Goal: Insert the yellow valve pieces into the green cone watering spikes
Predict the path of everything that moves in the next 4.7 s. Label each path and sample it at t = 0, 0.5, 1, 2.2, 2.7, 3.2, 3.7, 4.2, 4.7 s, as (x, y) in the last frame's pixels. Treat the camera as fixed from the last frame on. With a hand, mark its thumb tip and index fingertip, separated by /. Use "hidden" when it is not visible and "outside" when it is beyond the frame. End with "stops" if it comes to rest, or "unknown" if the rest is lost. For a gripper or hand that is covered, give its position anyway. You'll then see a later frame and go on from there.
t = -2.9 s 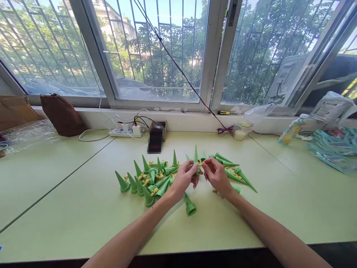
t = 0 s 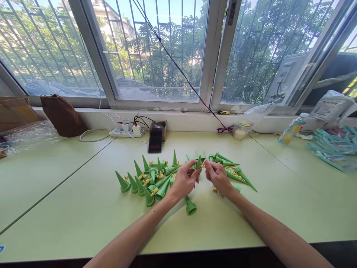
green cone watering spike: (198, 164) (196, 166) (195, 170) stops
left hand: (203, 170)/(202, 167) (200, 168)/(204, 165) (199, 170)/(204, 166) (199, 171)/(205, 168) (202, 169)/(205, 169) (201, 170)/(203, 172) (201, 170)/(202, 174) stops

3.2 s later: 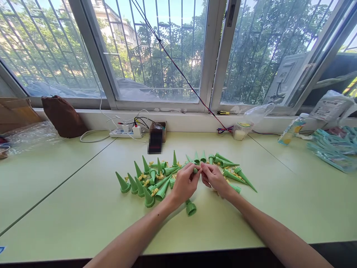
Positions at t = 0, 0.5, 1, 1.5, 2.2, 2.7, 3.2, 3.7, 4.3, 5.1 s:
left hand: (201, 171)/(203, 173) (201, 171)/(202, 174) (201, 171)/(202, 175) (201, 171)/(201, 176) (203, 173)/(202, 175) (199, 178)/(203, 174) (193, 174)/(197, 166) (188, 173)/(192, 163) (193, 167)/(191, 159) (207, 182)/(212, 181)
right hand: (201, 163)/(206, 175) (201, 164)/(207, 176) (202, 164)/(207, 177) (201, 164)/(208, 177) (210, 157)/(211, 171) (209, 158)/(210, 170) (204, 162)/(205, 165) (201, 171)/(198, 165) (201, 167)/(199, 161) (204, 166)/(201, 161)

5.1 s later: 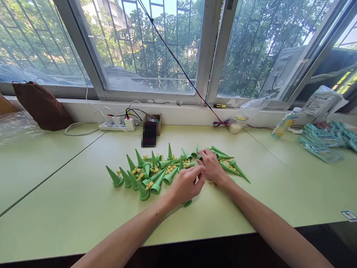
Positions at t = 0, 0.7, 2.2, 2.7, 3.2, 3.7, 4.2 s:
left hand: (202, 175)/(207, 174) (201, 169)/(204, 168) (194, 159)/(193, 154) (194, 156)/(195, 155) (196, 158)/(193, 154) (200, 163)/(200, 157) (201, 163)/(200, 158)
right hand: (200, 159)/(196, 154) (201, 157)/(199, 151) (195, 164)/(197, 153) (196, 165)/(197, 154) (200, 162)/(198, 154) (213, 156)/(212, 151) (213, 155)/(210, 155)

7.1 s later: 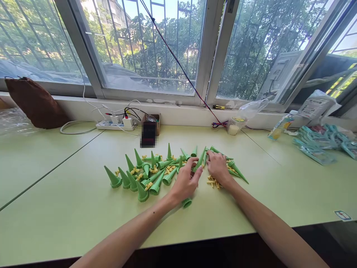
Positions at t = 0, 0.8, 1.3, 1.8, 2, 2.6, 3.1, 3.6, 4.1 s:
green cone watering spike: (200, 161) (194, 157) stops
small yellow valve piece: hidden (201, 155) (198, 159) (198, 160) (197, 160) (196, 161) (197, 161) hidden hidden
left hand: (204, 167)/(201, 161) (198, 160)/(196, 162) stops
right hand: (209, 160)/(207, 157) (204, 157)/(201, 154) (201, 159)/(199, 157) (201, 161)/(200, 157) (200, 162)/(199, 158) (200, 163)/(197, 161) stops

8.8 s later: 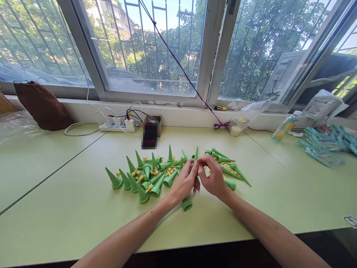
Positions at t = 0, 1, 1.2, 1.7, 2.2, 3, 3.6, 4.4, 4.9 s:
left hand: (200, 163)/(201, 167) (199, 162)/(201, 166) (200, 162)/(201, 166) (200, 163)/(201, 166) (200, 162)/(201, 166) (199, 162)/(201, 165) (198, 161)/(198, 164) (197, 160)/(196, 163) (197, 160)/(196, 161)

